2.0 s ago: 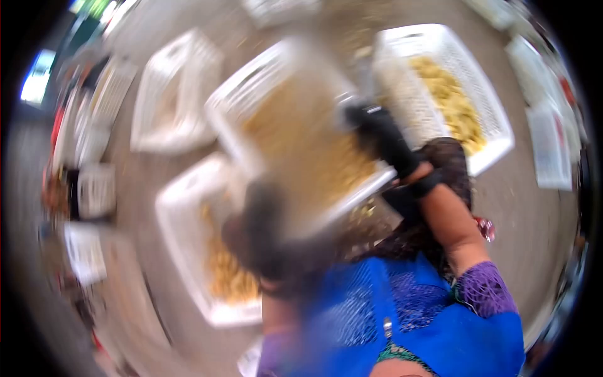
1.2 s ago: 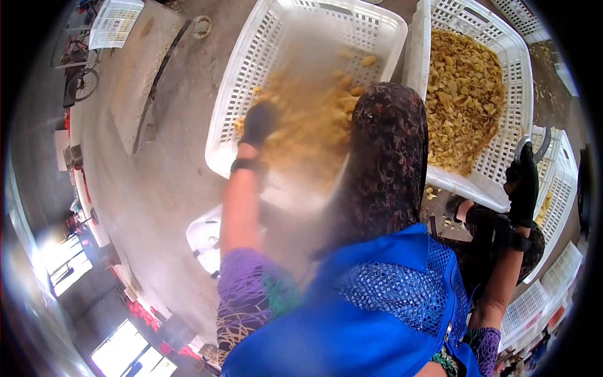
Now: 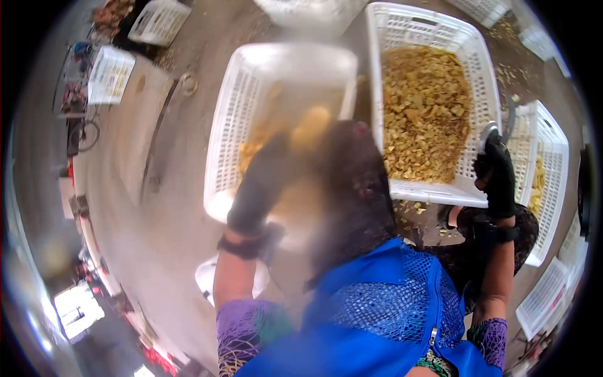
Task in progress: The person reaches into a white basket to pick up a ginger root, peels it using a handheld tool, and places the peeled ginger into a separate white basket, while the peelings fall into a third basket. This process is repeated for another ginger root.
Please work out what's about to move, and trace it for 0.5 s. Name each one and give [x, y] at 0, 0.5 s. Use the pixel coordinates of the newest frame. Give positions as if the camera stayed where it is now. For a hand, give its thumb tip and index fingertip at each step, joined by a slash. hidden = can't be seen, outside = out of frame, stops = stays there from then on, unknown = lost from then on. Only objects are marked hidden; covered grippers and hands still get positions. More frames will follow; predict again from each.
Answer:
metal peeler with curved blade: [496, 132] [537, 145]
ginger root: [310, 128] [503, 136]
left hand: [306, 158]/[306, 143] [491, 158]/[488, 155]
right hand: [490, 140]/[489, 149] [525, 151]/[526, 160]

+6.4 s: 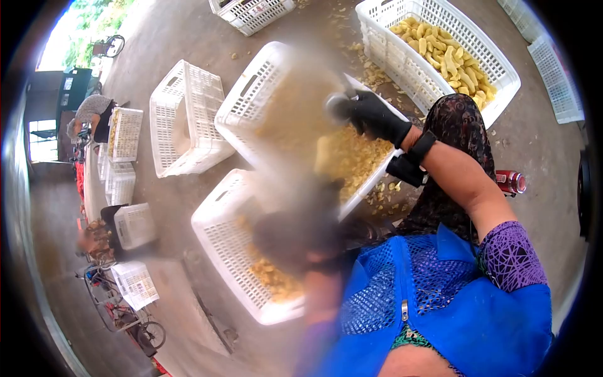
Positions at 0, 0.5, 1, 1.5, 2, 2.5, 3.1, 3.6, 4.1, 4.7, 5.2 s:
metal peeler with curved blade: [340, 102] [328, 125] [338, 109] [339, 105] [337, 110] [332, 117] [339, 107] [346, 105] [333, 127] [344, 99] [333, 120]
ginger root: hidden hidden [337, 158] [330, 158] [326, 157] [327, 159] [329, 158] [324, 157] [333, 163] [327, 165] [329, 161]
right hand: [336, 111]/[336, 108] [330, 131]/[331, 138] [330, 117]/[328, 105] [335, 110]/[337, 101] [335, 116]/[334, 107] [327, 124]/[324, 113] [335, 109]/[336, 103] [338, 108]/[340, 106] [339, 138]/[334, 134] [340, 103]/[341, 104] [331, 120]/[332, 120]

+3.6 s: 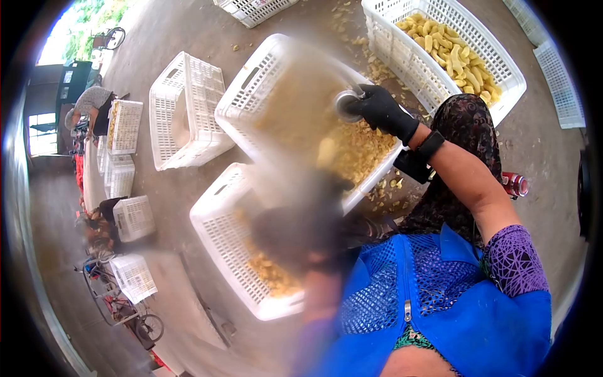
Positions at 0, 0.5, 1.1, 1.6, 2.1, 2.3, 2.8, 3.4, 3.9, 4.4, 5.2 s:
metal peeler with curved blade: [351, 100] [336, 122] [349, 93] [337, 115] [338, 125] [345, 98] [345, 108] [345, 142] [347, 162] [353, 131] [345, 108]
ginger root: [327, 153] [337, 160] [331, 161] [332, 157] [332, 159] [335, 159] [334, 163] [307, 166] [331, 165] [314, 167] [327, 171]
left hand: [341, 182]/[339, 169] [352, 179]/[352, 166] [335, 180]/[336, 168] [348, 182]/[347, 171] [345, 175]/[345, 167] [346, 176]/[345, 169] [342, 178]/[342, 171] [365, 180]/[358, 152] [340, 195]/[334, 180] [341, 200]/[325, 176] [340, 192]/[335, 171]
right hand: [343, 103]/[345, 101] [342, 133]/[337, 130] [345, 98]/[346, 99] [335, 115]/[336, 115] [336, 129]/[336, 126] [339, 101]/[338, 95] [342, 113]/[342, 106] [349, 145]/[360, 136] [356, 151]/[351, 150] [354, 132]/[355, 125] [342, 118]/[345, 112]

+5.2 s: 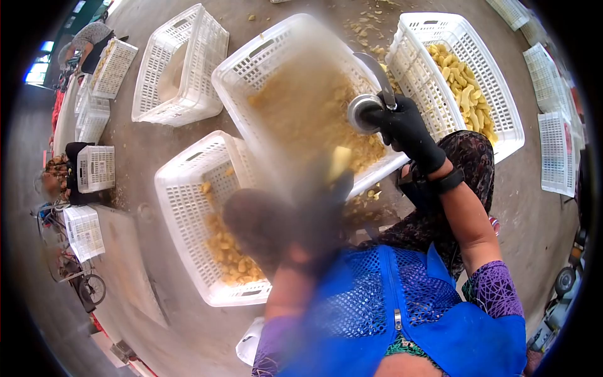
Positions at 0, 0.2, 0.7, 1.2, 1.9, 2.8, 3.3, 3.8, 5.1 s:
metal peeler with curved blade: [372, 106] [356, 132] [357, 120] [353, 126] [349, 124] [358, 108] [363, 114] [370, 101] [350, 124]
ginger root: [339, 163] [337, 168] [353, 162] [328, 148] [342, 160] [346, 154] [330, 143] [335, 144] [334, 154]
left hand: [346, 188]/[348, 165] [348, 185]/[337, 161] [351, 178]/[336, 156] [342, 170]/[328, 153] [350, 166]/[342, 156] [345, 167]/[345, 157] [334, 171]/[332, 158] [339, 175]/[338, 160] [334, 173]/[334, 156]
right hand: [367, 114]/[370, 110] [354, 134]/[355, 127] [353, 119]/[353, 127] [347, 128]/[348, 145] [350, 128]/[348, 121] [355, 111]/[356, 114] [356, 120]/[357, 121] [362, 109]/[361, 109] [346, 129]/[345, 126]

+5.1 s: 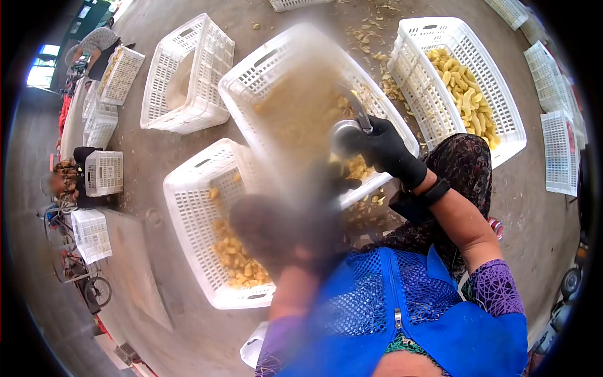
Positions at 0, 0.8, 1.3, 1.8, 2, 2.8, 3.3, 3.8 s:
metal peeler with curved blade: [351, 130] [359, 119] [359, 123] [351, 151] [344, 157] [355, 123] [370, 106] [375, 99]
ginger root: [335, 158] [335, 150] [341, 155] [328, 152] [326, 149] [349, 159] [346, 151] [337, 147]
left hand: [335, 177]/[336, 161] [336, 176]/[335, 164] [343, 179]/[342, 164] [344, 184]/[339, 167] [346, 187]/[338, 168] [359, 167]/[352, 152] [353, 167]/[348, 156] [343, 181]/[343, 167]
right hand: [347, 135]/[346, 132] [355, 123]/[357, 123] [356, 125]/[356, 123] [357, 148]/[364, 145] [357, 153]/[358, 151] [355, 132]/[351, 137] [367, 113]/[362, 114] [371, 102]/[377, 113]

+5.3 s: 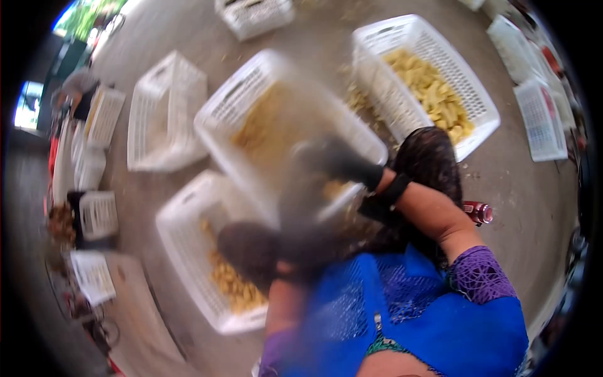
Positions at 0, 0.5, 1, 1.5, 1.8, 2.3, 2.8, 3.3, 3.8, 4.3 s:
metal peeler with curved blade: [306, 153] [304, 152] [318, 160] [328, 154] [316, 133] [306, 139] [315, 129] [315, 159] [400, 48] [328, 103]
ginger root: hidden [307, 177] [292, 168] [279, 184] [276, 180] [296, 174] [279, 176] [361, 105] [450, 38] hidden
left hand: [317, 198]/[307, 179] [321, 196]/[312, 187] [313, 194]/[308, 184] [295, 205]/[292, 198] [298, 197]/[299, 188] [291, 176]/[308, 174] [293, 186]/[294, 174] [315, 191]/[320, 189] [320, 189]/[324, 183] [224, 216]/[214, 200]
right hand: [306, 157]/[305, 155] [301, 155]/[297, 145] [312, 165]/[319, 153] [326, 155]/[329, 150] [313, 138]/[315, 138] [302, 144]/[304, 146] [314, 140]/[309, 135] [314, 161]/[312, 167] [398, 50]/[403, 46] [324, 106]/[337, 119]

